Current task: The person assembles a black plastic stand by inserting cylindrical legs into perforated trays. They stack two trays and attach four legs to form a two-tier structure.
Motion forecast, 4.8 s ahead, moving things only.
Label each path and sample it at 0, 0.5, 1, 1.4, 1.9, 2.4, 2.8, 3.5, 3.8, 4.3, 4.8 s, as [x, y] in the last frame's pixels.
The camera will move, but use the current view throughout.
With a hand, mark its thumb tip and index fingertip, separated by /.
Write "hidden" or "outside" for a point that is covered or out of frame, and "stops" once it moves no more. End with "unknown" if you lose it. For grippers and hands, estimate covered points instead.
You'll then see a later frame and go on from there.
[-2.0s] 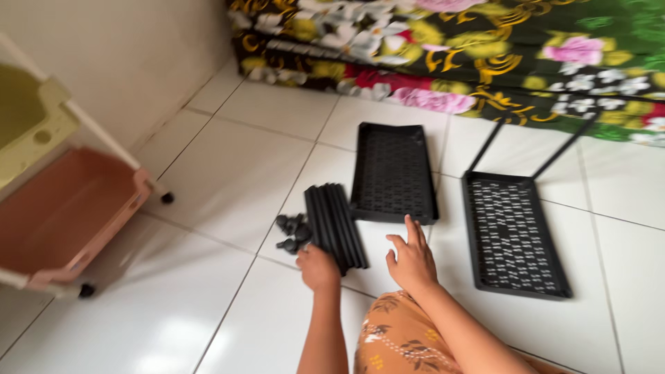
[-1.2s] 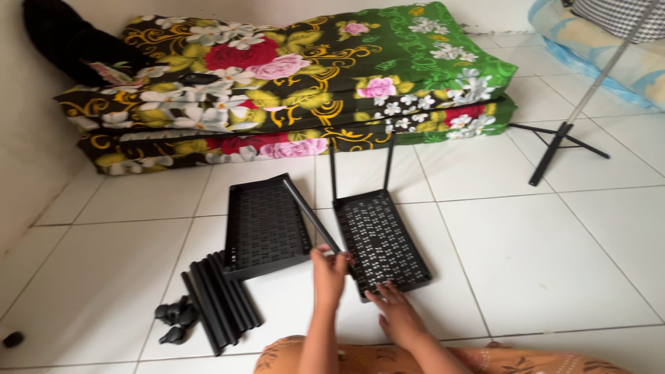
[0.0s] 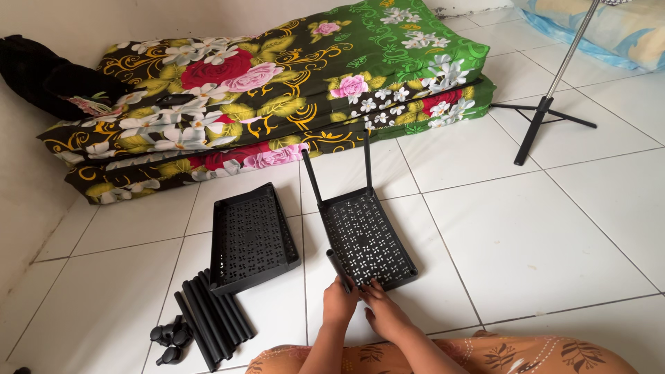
left hand: [353, 287]/[350, 284] [350, 283]/[347, 280] [353, 287]/[351, 285] [354, 287]/[350, 286] [352, 286]/[348, 287] [353, 287]/[351, 288] [352, 291]/[351, 287] [358, 272]/[343, 268] [354, 262]/[343, 247] [353, 261]/[351, 257] [350, 259]/[349, 257]
right hand: [369, 311]/[358, 291] [368, 313]/[356, 291] [368, 314]/[357, 292] [368, 313]/[355, 290] [369, 314]/[354, 291] [368, 314]/[356, 291] [368, 314]/[354, 290] [361, 303]/[358, 275] [345, 293]/[345, 262] [351, 278]/[349, 264] [349, 274]/[347, 265]

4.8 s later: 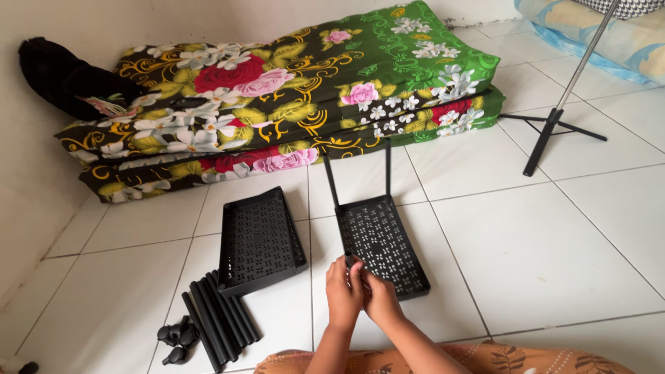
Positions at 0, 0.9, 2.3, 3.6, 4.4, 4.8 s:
black plastic rod: [350, 268] [333, 271] stops
black plastic rod: hidden [190, 345] [234, 254] [408, 257] [410, 263] [414, 262]
black perforated tray with legs: [380, 249] [370, 258] [370, 258] [372, 252] stops
left hand: [358, 263]/[356, 262] [280, 301]/[275, 284] [254, 294]/[253, 284] [404, 304]/[403, 296] stops
right hand: [356, 279]/[354, 270] [290, 314]/[289, 276] [271, 316]/[265, 285] [407, 296]/[411, 291] stops

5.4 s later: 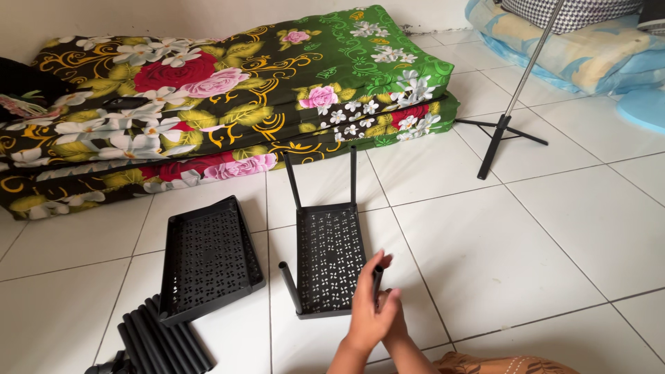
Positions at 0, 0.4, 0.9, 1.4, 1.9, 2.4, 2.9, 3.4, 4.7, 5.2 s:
black plastic rod: [376, 287] hidden hidden hidden [399, 263] [410, 314] hidden hidden [417, 295] [417, 295]
left hand: [390, 289]/[378, 255] [399, 251]/[405, 250] [408, 241]/[412, 242] [395, 240]/[400, 242] [328, 244]/[319, 233] [348, 260]/[337, 269] [337, 259]/[330, 269] [336, 257]/[336, 261] [295, 258]/[290, 247] [242, 283]/[240, 263]
right hand: [364, 300]/[367, 302] [374, 289]/[369, 278] [373, 290]/[372, 276] [364, 293]/[365, 288] [391, 267]/[394, 266] [402, 242]/[399, 266] [395, 244]/[398, 263] [391, 247]/[395, 263] [303, 257]/[302, 239] [260, 283]/[255, 252]

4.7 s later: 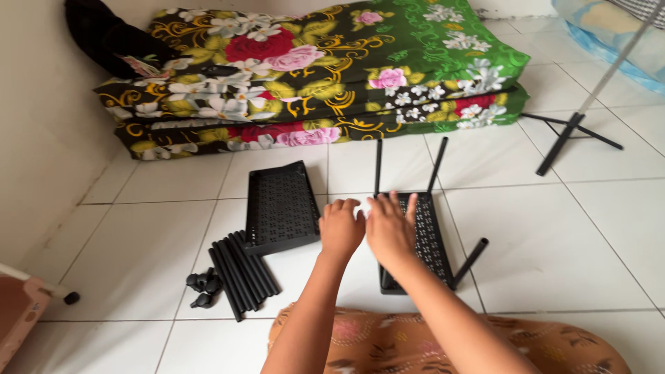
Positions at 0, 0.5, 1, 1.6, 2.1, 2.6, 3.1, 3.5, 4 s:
black perforated tray: [282, 207] [284, 203] [281, 197] [397, 148] [449, 161] [451, 161] [563, 165] [580, 219] [532, 243]
left hand: [361, 214]/[356, 205] [305, 234]/[305, 217] [314, 220]/[311, 219] [426, 211]/[426, 210] [398, 195]/[378, 185] [402, 202]/[389, 194] [501, 204]/[485, 190] [529, 247]/[520, 239] [491, 273]/[489, 268]
right hand: [369, 212]/[370, 198] [328, 230]/[327, 203] [331, 221]/[334, 198] [444, 197]/[432, 198] [499, 220]/[485, 218] [507, 219]/[493, 217] [627, 248]/[610, 244] [634, 293]/[622, 290] [573, 291]/[564, 288]

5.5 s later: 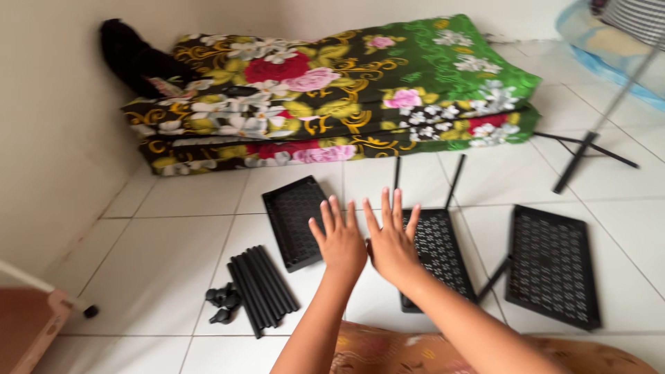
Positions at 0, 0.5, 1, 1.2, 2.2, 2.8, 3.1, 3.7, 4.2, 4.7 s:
black perforated tray: [298, 220] [305, 215] [311, 206] [340, 171] [478, 170] [464, 179] [456, 183] [457, 165] stops
left hand: [360, 238]/[348, 203] [307, 256]/[309, 251] [305, 243]/[312, 233] [327, 226]/[336, 213] [440, 227]/[430, 209] [421, 233]/[413, 219] [417, 239]/[412, 226] [410, 224]/[413, 239] [408, 225]/[407, 241] [414, 226]/[414, 237]
right hand: [370, 241]/[366, 200] [338, 260]/[329, 225] [339, 250]/[340, 215] [364, 210]/[381, 183] [541, 218]/[531, 224] [520, 229]/[509, 235] [515, 231]/[507, 228] [516, 219]/[496, 217] stops

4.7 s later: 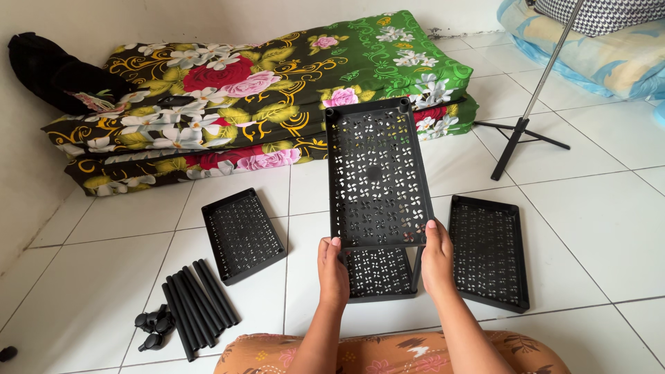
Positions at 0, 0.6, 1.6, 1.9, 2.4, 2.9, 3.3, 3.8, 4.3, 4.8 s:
black perforated tray: [377, 173] [376, 184] [380, 186] [386, 184] [383, 184] [381, 182] [378, 182] [379, 185] stops
right hand: [433, 222]/[417, 219] [434, 221]/[419, 221] [435, 221]/[418, 223] [440, 221]/[422, 222] [435, 222]/[419, 221] [433, 222]/[418, 221] [432, 222]/[419, 220] [426, 223]/[422, 222] [415, 249]/[431, 215] [416, 249]/[426, 219]

